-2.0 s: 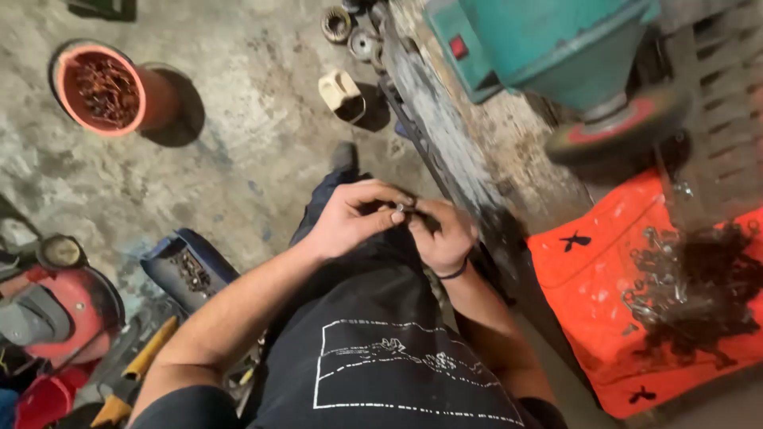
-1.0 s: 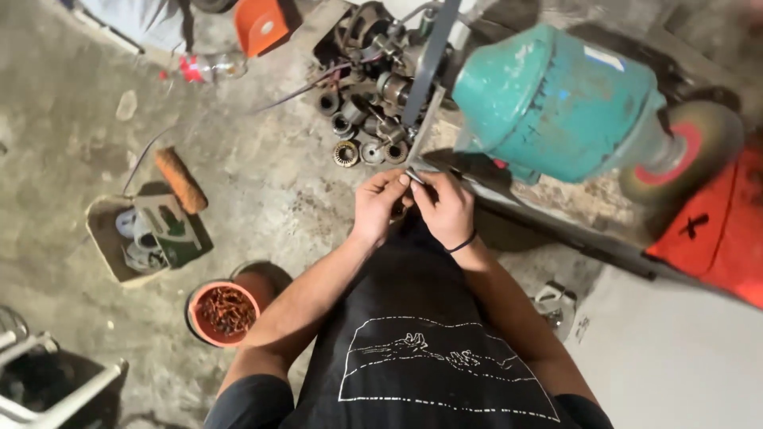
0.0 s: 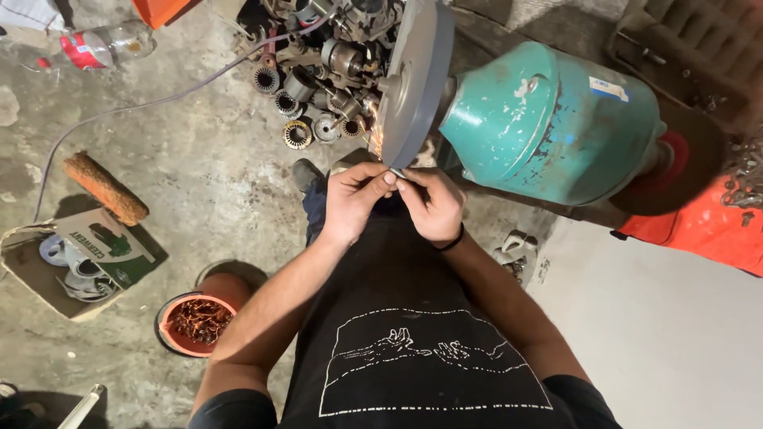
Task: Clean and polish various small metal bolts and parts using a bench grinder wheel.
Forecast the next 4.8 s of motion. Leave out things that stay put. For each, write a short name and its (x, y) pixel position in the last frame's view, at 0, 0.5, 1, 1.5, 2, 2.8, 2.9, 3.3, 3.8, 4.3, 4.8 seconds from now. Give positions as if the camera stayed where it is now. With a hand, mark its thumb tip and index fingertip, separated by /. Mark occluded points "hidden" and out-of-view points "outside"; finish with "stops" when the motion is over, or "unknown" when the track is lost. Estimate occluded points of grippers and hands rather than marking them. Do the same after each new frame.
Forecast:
right hand: (402, 179)/(410, 168) (401, 182)/(408, 169) (402, 181)/(403, 174) (407, 177)/(399, 176) (409, 171)/(399, 189) (411, 165)/(400, 179) (411, 163)/(404, 179) (410, 164)/(408, 187) (395, 186)/(402, 174) (401, 178)/(405, 166) (404, 179)/(396, 181)

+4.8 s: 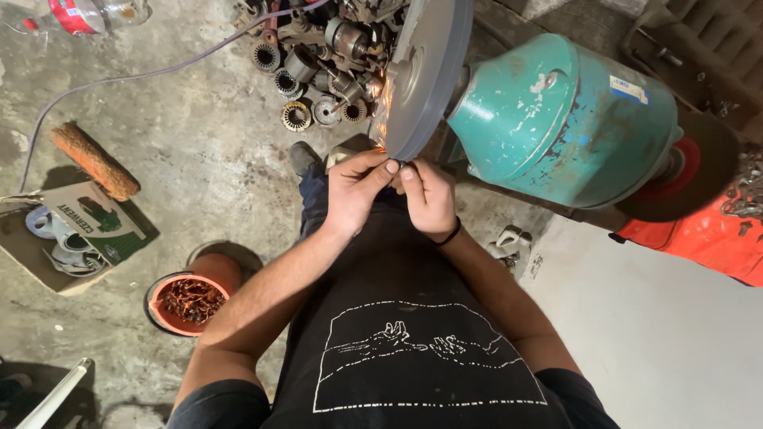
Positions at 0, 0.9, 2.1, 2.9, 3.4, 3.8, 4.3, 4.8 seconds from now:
right hand: (406, 168)/(398, 170) (402, 182)/(407, 171) (405, 166)/(417, 160) (402, 166)/(409, 163) (407, 163)/(405, 162) (412, 161)/(405, 175) (416, 154)/(400, 173) (420, 154)/(416, 183)

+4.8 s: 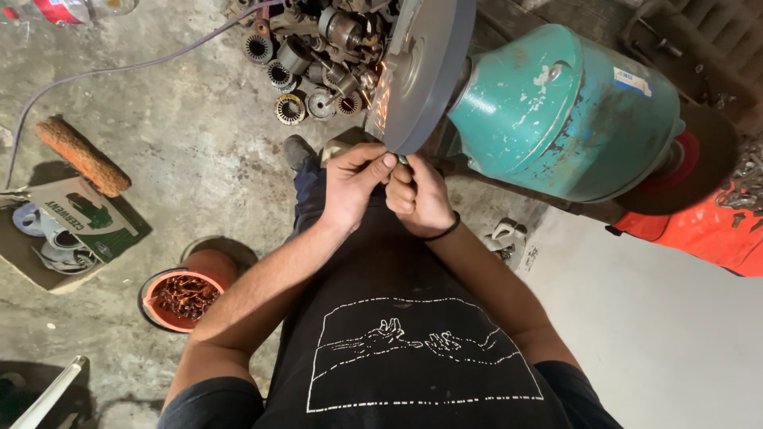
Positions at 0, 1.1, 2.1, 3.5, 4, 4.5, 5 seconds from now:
small steel bolt: (402, 160) (398, 188) hidden hidden hidden hidden hidden
curved metal hook bolt: hidden hidden hidden hidden hidden (569, 211) (548, 226)
left hand: (390, 160)/(393, 152) (367, 215)/(352, 193) (325, 197)/(322, 190) (456, 249)/(457, 233) (423, 210)/(424, 197) (416, 202)/(423, 192) (517, 245)/(521, 221)
right hand: (413, 150)/(409, 179) (399, 194)/(398, 191) (405, 218)/(411, 216) (580, 165)/(594, 168) (592, 185)/(600, 194) (557, 207)/(574, 206) (544, 231)/(548, 223)

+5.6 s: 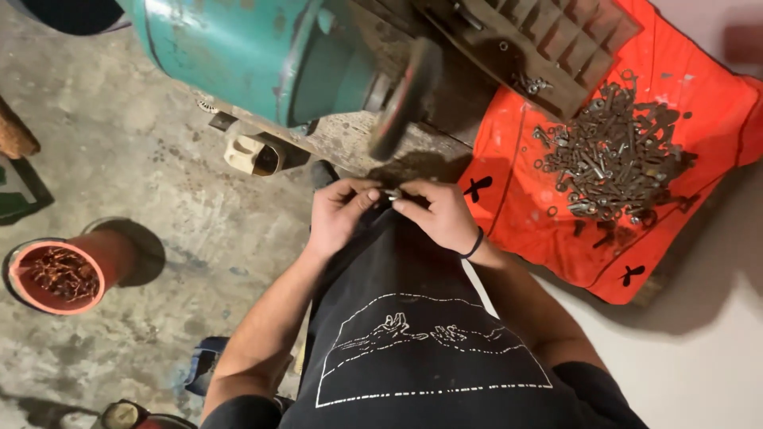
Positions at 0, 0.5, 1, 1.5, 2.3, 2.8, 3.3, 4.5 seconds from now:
curved metal hook bolt: (391, 194) (400, 179) (399, 172) (395, 170) (403, 175) (385, 178) (388, 174) (401, 175)
left hand: (376, 196)/(378, 190) (385, 180)/(387, 177) (387, 170)/(390, 179) (383, 170)/(384, 176) (391, 176)/(386, 186) (382, 183)/(383, 186) (382, 178)/(383, 190) (392, 181)/(387, 189)
right hand: (397, 203)/(401, 190) (409, 190)/(407, 191) (407, 182)/(402, 178) (405, 180)/(397, 186) (418, 179)/(409, 191) (401, 188)/(393, 202) (400, 182)/(405, 177) (412, 174)/(409, 183)

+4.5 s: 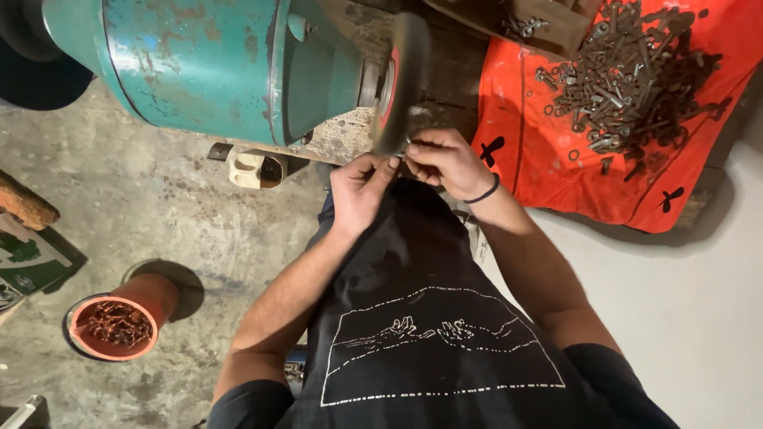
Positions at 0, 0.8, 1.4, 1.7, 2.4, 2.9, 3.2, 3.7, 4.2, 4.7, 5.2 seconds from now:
curved metal hook bolt: (402, 153) (390, 165) (382, 165) (394, 195) (397, 177) (402, 161) (400, 160) (387, 155) (400, 163) (384, 158) (399, 159)
left hand: (394, 161)/(392, 170) (385, 163)/(385, 173) (376, 170)/(378, 171) (385, 207)/(388, 194) (391, 183)/(392, 180) (395, 160)/(398, 171) (390, 157)/(397, 164) (384, 168)/(387, 166) (385, 168)/(391, 173) (385, 169)/(391, 174) (392, 162)/(391, 168)
right hand: (413, 148)/(412, 159) (406, 149)/(399, 157) (401, 159)/(397, 172) (401, 180)/(400, 174) (399, 188)/(399, 177) (403, 170)/(396, 167) (398, 169)/(395, 172) (404, 158)/(405, 166) (409, 168)/(403, 173) (406, 157)/(404, 154) (409, 156)/(412, 152)

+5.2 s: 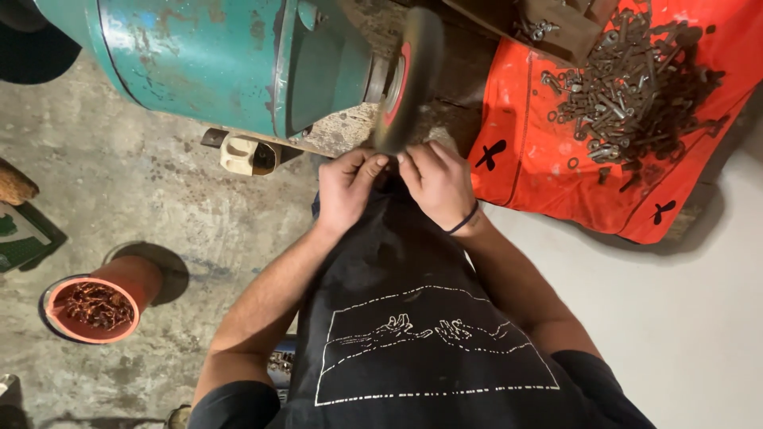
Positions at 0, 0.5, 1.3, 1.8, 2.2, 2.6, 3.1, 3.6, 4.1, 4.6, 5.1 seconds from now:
curved metal hook bolt: (391, 155) (391, 153) (384, 157) (398, 161) (388, 156) (376, 145) (382, 146) (378, 141) (377, 137) (378, 138) (389, 164)
left hand: (384, 157)/(382, 164) (384, 156)/(379, 159) (381, 162)/(373, 159) (380, 160)/(375, 160) (380, 159)/(379, 162) (378, 153)/(374, 157) (385, 155)/(384, 157) (378, 149)/(372, 149) (378, 146)/(369, 147) (381, 149)/(372, 145) (384, 169)/(381, 167)
right hand: (401, 152)/(404, 149) (403, 154)/(407, 144) (399, 159)/(406, 157) (400, 170)/(402, 158) (400, 151)/(405, 158) (404, 144)/(402, 133) (410, 134)/(400, 130) (409, 136)/(400, 130) (410, 127)/(400, 123) (411, 124)/(400, 119) (409, 142)/(399, 151)

